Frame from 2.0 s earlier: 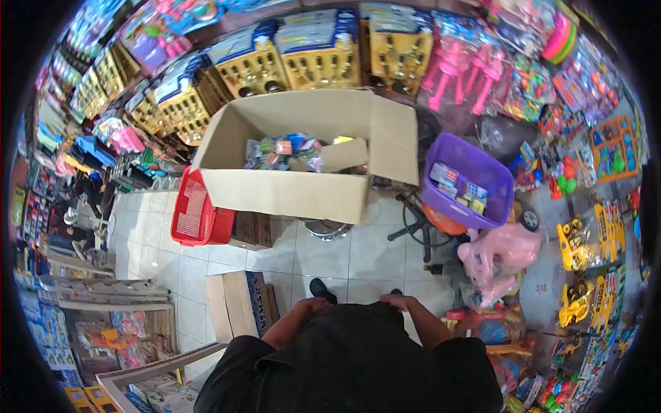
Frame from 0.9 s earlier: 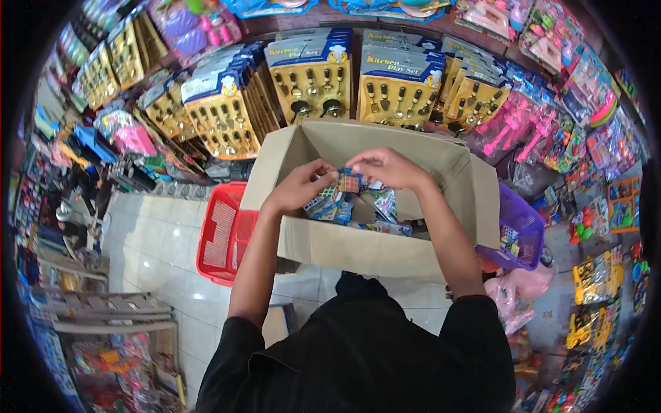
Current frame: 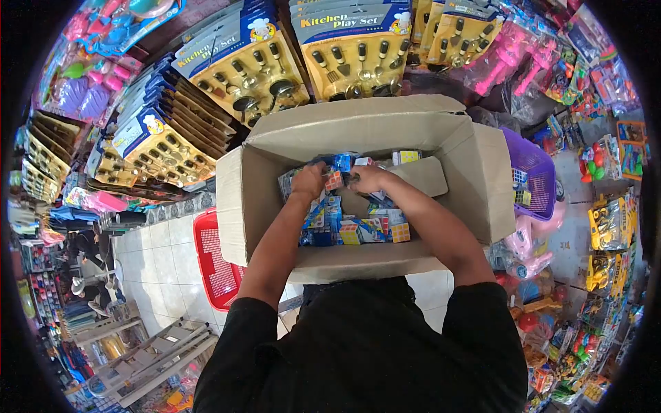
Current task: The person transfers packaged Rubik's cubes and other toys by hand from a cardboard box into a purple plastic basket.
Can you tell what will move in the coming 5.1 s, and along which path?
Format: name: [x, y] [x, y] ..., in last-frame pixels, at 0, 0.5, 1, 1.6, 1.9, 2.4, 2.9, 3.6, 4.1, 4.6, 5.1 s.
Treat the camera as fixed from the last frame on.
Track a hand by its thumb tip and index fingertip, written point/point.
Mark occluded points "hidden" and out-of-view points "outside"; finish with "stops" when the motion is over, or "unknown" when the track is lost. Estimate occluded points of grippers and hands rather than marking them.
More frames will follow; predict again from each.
small bagged white cube with orange and yellow faces: [334, 181] [339, 183] [351, 182] [357, 183] [353, 172] [356, 167] hidden hidden hidden [427, 204] [410, 348]
large bagged black cube with red, green and white faces: hidden hidden hidden hidden [329, 173] [327, 165] [334, 164] [353, 154] [403, 165] [451, 216] [441, 353]
small bagged white cube with pink-red face: hidden hidden hidden hidden hidden hidden hidden hidden hidden [385, 199] [380, 338]
left hand: [329, 179]/[324, 171] [325, 172]/[326, 171] [308, 187]/[302, 166] [309, 183]/[304, 169] [319, 177]/[320, 165] [316, 167]/[322, 152] [323, 163]/[327, 150] [336, 174]/[333, 155] [368, 173]/[365, 159] [379, 216]/[383, 185] [385, 342]/[393, 331]
right hand: [350, 190]/[353, 174] [341, 191]/[344, 169] [353, 185]/[351, 164] [351, 175]/[343, 173] [349, 161]/[345, 159] [347, 144]/[343, 152] [335, 168]/[343, 148] [355, 148]/[356, 126] [407, 163]/[401, 151] [469, 223]/[449, 187] [464, 365]/[435, 324]

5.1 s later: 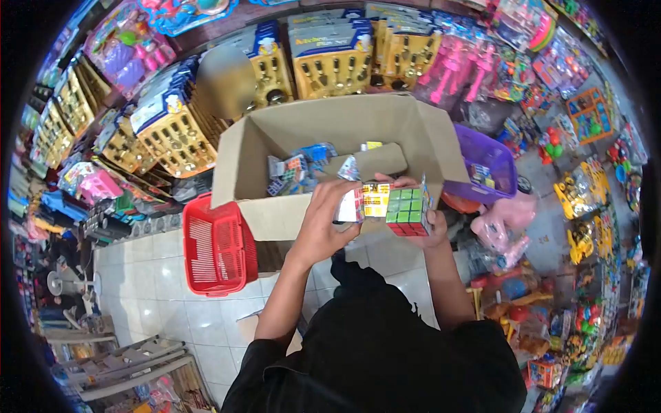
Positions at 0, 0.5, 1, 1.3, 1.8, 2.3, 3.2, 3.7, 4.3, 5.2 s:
small bagged white cube with orange and yellow faces: [376, 199] [464, 266] [513, 259] [525, 243] [529, 217] [519, 165] [506, 158] hidden hidden [505, 152]
large bagged black cube with red, green and white faces: [408, 210] [474, 277] [514, 269] [525, 252] [529, 228] [523, 174] [510, 164] [505, 166] [477, 158] hidden
small bagged white cube with pink-red face: [349, 204] [439, 265] [504, 258] [520, 239] [518, 218] [486, 157] hidden hidden hidden hidden
left hand: [356, 221]/[358, 184] [443, 283]/[448, 244] [504, 269]/[511, 251] [519, 251]/[527, 233] [518, 228]/[519, 211] [484, 164]/[482, 148] [457, 179]/[454, 174] [462, 182]/[457, 175] [480, 164]/[476, 154] [452, 177]/[451, 166]
right hand: [433, 212]/[393, 182] [495, 282]/[474, 255] [528, 269]/[514, 257] [539, 251]/[527, 241] [541, 225]/[529, 217] [532, 168]/[519, 165] [519, 158]/[507, 158] [514, 158]/[503, 159] [489, 153]/[479, 157] [504, 157]/[503, 155]

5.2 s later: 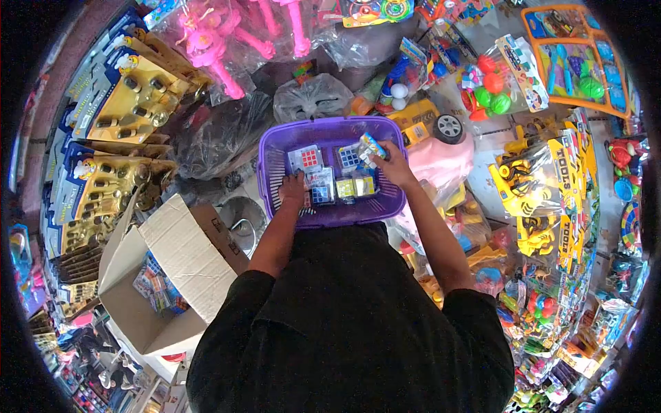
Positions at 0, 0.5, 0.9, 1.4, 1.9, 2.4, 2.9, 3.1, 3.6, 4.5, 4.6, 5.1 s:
small bagged white cube with orange and yellow faces: [370, 151] [350, 186] [321, 197] [314, 198] [313, 204] [313, 204] [313, 204] [313, 204] hidden hidden hidden hidden
left hand: [304, 192]/[300, 173] [304, 190]/[304, 162] [302, 198]/[298, 171] [299, 193]/[297, 175] [360, 200]/[361, 196] [327, 273]/[324, 270] [307, 316]/[301, 313] [310, 329]/[304, 326] [276, 340]/[278, 335] [140, 377]/[147, 374] [123, 351]/[129, 346] [157, 308]/[152, 297]
right hand: [370, 156]/[373, 146] [354, 189]/[352, 175] [329, 203]/[326, 190] [323, 205]/[322, 184] [372, 239]/[364, 239] [374, 296]/[368, 287] [358, 310]/[351, 304] [345, 318]/[351, 309] [299, 321]/[307, 314] [135, 370]/[130, 364] [121, 344]/[116, 338] [150, 308]/[147, 295]

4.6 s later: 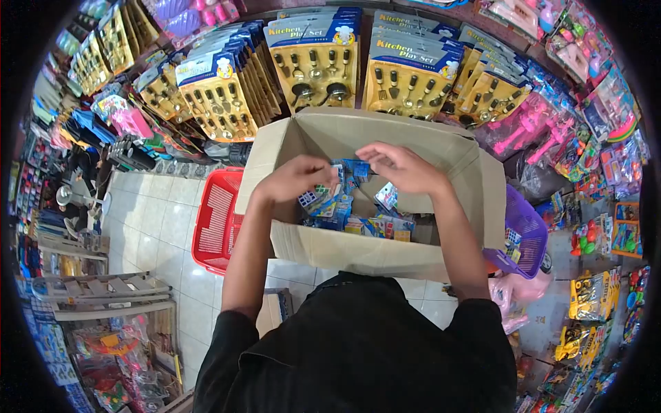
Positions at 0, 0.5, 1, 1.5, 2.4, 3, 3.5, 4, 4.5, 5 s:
small yellow cube in bag with green header: hidden hidden [348, 180] [357, 176] [385, 161] [402, 148] [412, 145] [412, 149] [394, 150] [377, 156]
black cube on blue Magic blister card: [357, 169] [357, 169] [357, 169] [357, 169] [357, 169] [357, 169] [358, 167] [358, 164] [382, 135] [384, 138]
left hand: [335, 175]/[336, 183] [316, 204]/[313, 192] [325, 197]/[323, 185] [349, 166]/[351, 162] [341, 186]/[341, 174] [365, 221]/[373, 212] [369, 176]/[368, 161] [365, 183]/[370, 167] [372, 153]/[379, 136] [366, 152]/[376, 135]
right hand: [373, 165]/[360, 155] [360, 192]/[358, 181] [364, 193]/[364, 179] [354, 180]/[361, 170] [387, 166]/[391, 151] [403, 151]/[407, 135] [414, 149]/[418, 134] [413, 154]/[417, 140] [399, 159]/[400, 135] [378, 163]/[403, 137]

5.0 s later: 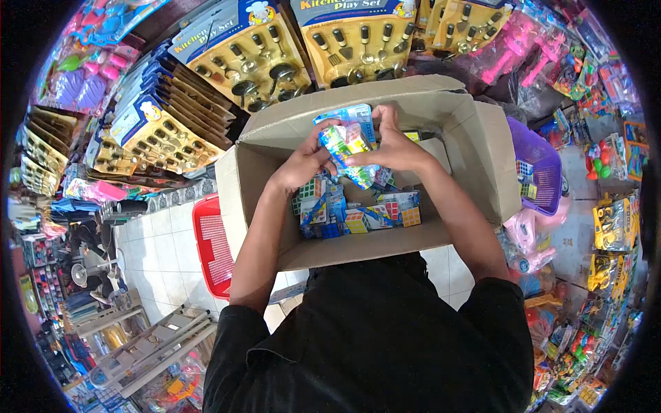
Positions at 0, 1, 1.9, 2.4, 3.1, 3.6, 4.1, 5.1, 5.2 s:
small yellow cube in bag with green header: [348, 152] [388, 138] [426, 120] [418, 284] [513, 313] [561, 287] [569, 257] [527, 162] [525, 161]
black cube on blue Magic blister card: [349, 125] [372, 154] [402, 144] [378, 285] [492, 317] [548, 292] [553, 263] [512, 162] [509, 159]
carded white cube with orange and green faces: [307, 190] [308, 201] [327, 168] [333, 292] [487, 319] [547, 278] [557, 249] [512, 163] [512, 165]
left hand: [333, 151]/[339, 125] [316, 182]/[306, 174] [317, 171]/[310, 128] [319, 287]/[301, 242] [483, 321]/[485, 291] [548, 274]/[543, 268] [559, 239]/[555, 243] [511, 156]/[502, 160] [510, 156]/[501, 160]
right hand: [352, 161]/[373, 114] [388, 150]/[386, 116] [429, 131]/[419, 104] [415, 307]/[427, 252] [509, 320]/[513, 294] [561, 290]/[559, 279] [568, 262]/[562, 250] [535, 158]/[524, 166] [533, 155]/[523, 167]

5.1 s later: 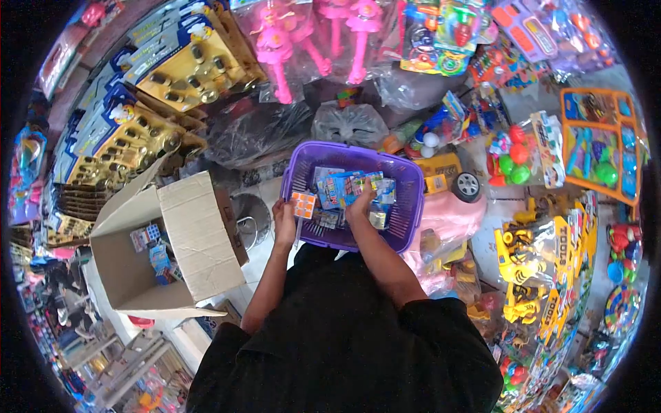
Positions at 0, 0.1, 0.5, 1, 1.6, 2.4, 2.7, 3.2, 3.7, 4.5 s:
small yellow cube in bag with green header: [364, 185] [360, 184] [345, 181] [321, 178] [319, 170] stops
black cube on blue Magic blister card: [340, 189] [334, 187] [334, 173] [343, 173] stops
carded white cube with orange and green faces: [303, 205] [302, 208] [301, 207] [303, 208] [317, 207] [380, 180] [376, 182] [388, 186] stops
left hand: [289, 201]/[292, 202] [287, 202]/[291, 202] [287, 203]/[290, 201] [288, 201]/[292, 201] [321, 205]/[307, 196] [339, 188]/[337, 187] [334, 202]/[333, 204] [338, 217]/[337, 215] [351, 266]/[347, 273] [271, 330]/[267, 324]
right hand: [368, 179]/[369, 186] [364, 177]/[367, 188] [343, 178]/[354, 182] [319, 175]/[335, 180] [349, 184]/[336, 192] [394, 180]/[391, 187] [386, 185]/[384, 187] [387, 205]/[393, 197] [362, 286]/[358, 277] [302, 338]/[304, 331]

